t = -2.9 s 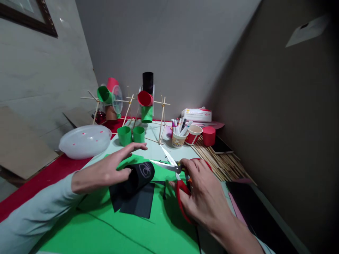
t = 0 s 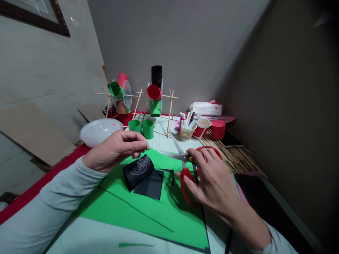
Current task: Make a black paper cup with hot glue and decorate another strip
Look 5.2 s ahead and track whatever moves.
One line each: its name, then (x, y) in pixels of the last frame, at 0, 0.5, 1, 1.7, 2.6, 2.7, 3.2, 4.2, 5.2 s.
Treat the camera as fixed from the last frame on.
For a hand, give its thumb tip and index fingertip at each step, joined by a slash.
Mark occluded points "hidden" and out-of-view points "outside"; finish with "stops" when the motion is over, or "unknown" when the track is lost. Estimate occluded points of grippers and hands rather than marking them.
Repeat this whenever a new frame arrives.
red-handled scissors: (187, 164) (190, 158) (189, 159) (190, 167) (210, 157) (212, 156) (216, 156) (212, 156) (209, 158)
black paper cup with drawing: (138, 171) (138, 171) (138, 171) (150, 156) (184, 160) (180, 160) (177, 160) (178, 168) (190, 157)
right hand: (183, 170)/(186, 153) (187, 166)/(188, 152) (184, 165)/(188, 154) (181, 163)/(184, 160) (194, 157)/(195, 150) (195, 156)/(198, 149) (199, 151)/(203, 147) (194, 154)/(198, 148) (197, 155)/(198, 157)

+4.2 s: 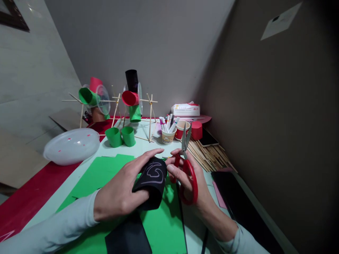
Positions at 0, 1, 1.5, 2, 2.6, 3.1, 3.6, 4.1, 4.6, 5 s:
red-handled scissors: (184, 164) (183, 166) (182, 165) (180, 164) (178, 163) (177, 165) stops
black paper cup with drawing: (151, 182) (164, 168) (148, 152) (134, 147) (142, 143) stops
black paper square: (128, 236) (128, 236) (128, 236) (128, 236) (128, 236) (128, 236) (134, 231) (126, 217) (116, 184) (116, 184)
left hand: (145, 189)/(164, 151) (165, 189)/(168, 164) (156, 167)/(156, 151) (133, 152)/(132, 147) (140, 151)/(137, 146) (138, 149)/(136, 143) outside/(134, 210) (120, 206)/(129, 200) (137, 140)/(142, 138) (138, 140)/(143, 135)
right hand: (167, 165)/(173, 156) (171, 164)/(174, 164) (170, 158)/(170, 159) (168, 160)/(169, 160) (165, 162)/(167, 161) (163, 163)/(166, 162) (161, 166)/(165, 164) (160, 168)/(165, 165) (160, 166)/(164, 165) (160, 164)/(164, 165)

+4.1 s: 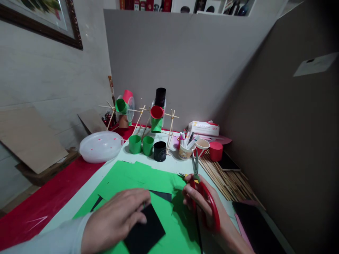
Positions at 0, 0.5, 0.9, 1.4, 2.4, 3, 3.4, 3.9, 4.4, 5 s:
red-handled scissors: (199, 187) (199, 185) (198, 186) (198, 186) (210, 184) (209, 184) (198, 196) (193, 194) (194, 193) (197, 195)
black paper cup with drawing: (160, 151) (161, 151) (161, 152) (163, 151) (191, 172) (175, 162) (174, 158) (170, 164) (172, 167) (173, 173)
black paper square: (146, 230) (135, 192) (135, 192) (135, 192) hidden hidden hidden hidden hidden hidden
left hand: (140, 216)/(148, 211) (158, 151)/(162, 150) (158, 150)/(163, 147) (163, 152)/(163, 150) (190, 174)/(198, 165) (187, 176)/(179, 160) (189, 173)/(180, 148) (185, 178)/(176, 150) (187, 181)/(182, 154) (185, 179)/(183, 158)
right hand: (185, 185)/(187, 183) (184, 183)/(185, 182) (185, 181)/(185, 182) (184, 181)/(186, 182) (201, 179)/(199, 174) (195, 179)/(197, 176) (185, 188)/(190, 184) (183, 194)/(186, 185) (187, 190)/(189, 187) (189, 188)/(191, 193)

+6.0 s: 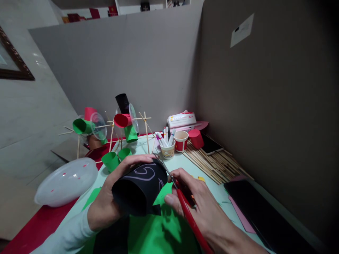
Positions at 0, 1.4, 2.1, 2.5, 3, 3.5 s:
red-handled scissors: (181, 198) (180, 196) (188, 180) (186, 179) stops
black paper cup with drawing: (140, 187) (142, 185) (145, 164) (146, 172) (141, 166) (139, 164)
left hand: (150, 188)/(150, 162) (152, 192)/(151, 163) (145, 171)/(152, 159) (155, 182)/(153, 164) (146, 168)/(144, 161) (142, 170)/(138, 163)
right hand: (163, 196)/(174, 191) (165, 190)/(175, 195) (170, 173)/(178, 181) (169, 175)/(175, 183) (171, 176)/(177, 187) (169, 178)/(175, 185)

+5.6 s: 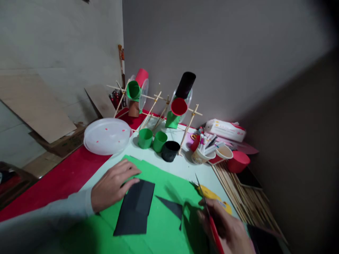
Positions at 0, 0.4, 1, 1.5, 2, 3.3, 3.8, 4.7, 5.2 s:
red-handled scissors: hidden (237, 221) (197, 219) (178, 189) (181, 191) (181, 191) (181, 191) (181, 191) (183, 187)
black paper square: (139, 197) (140, 197) (139, 186) (139, 199) (140, 198) (135, 164) (140, 188) (142, 200) (146, 209)
left hand: (138, 176)/(143, 174) (142, 201)/(146, 180) (144, 178)/(141, 173) (143, 188)/(139, 190) (144, 185)/(144, 182) (135, 155)/(139, 154) (143, 173)/(149, 171) (147, 191)/(147, 177) (145, 218)/(156, 200)

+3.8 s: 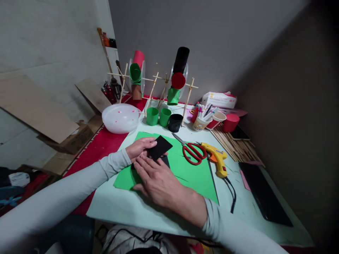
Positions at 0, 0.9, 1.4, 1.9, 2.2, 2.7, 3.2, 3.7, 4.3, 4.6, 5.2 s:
red-handled scissors: (190, 150) (190, 150) (190, 144) (189, 147) (187, 147) (218, 152) (219, 152) (217, 146) (227, 152) stops
black paper square: (159, 147) (163, 153) (167, 160) (168, 159) (167, 158) (168, 157) (169, 161) hidden hidden hidden hidden
green paper sheet: (175, 159) (175, 159) (175, 159) (175, 159) (175, 159) (175, 159) (175, 159) (175, 153) (175, 156) (173, 148) (177, 153)
left hand: (159, 138)/(163, 138) (165, 147)/(162, 142) (167, 165)/(172, 155) (166, 185)/(180, 165) (170, 183)/(181, 165) (177, 177)/(179, 161) (176, 174)/(177, 155) (175, 159)/(174, 153) (174, 159)/(175, 155) (173, 153)/(171, 156) (168, 164)/(174, 150)
right hand: (133, 188)/(134, 165) (183, 181)/(178, 172) (191, 156)/(189, 152) (185, 159)/(185, 155) (187, 161)/(187, 155) (218, 157)/(221, 154) (219, 153)/(220, 151) (215, 154)/(213, 150) (195, 161)/(194, 161) (188, 176)/(187, 162) (198, 158)/(196, 163)

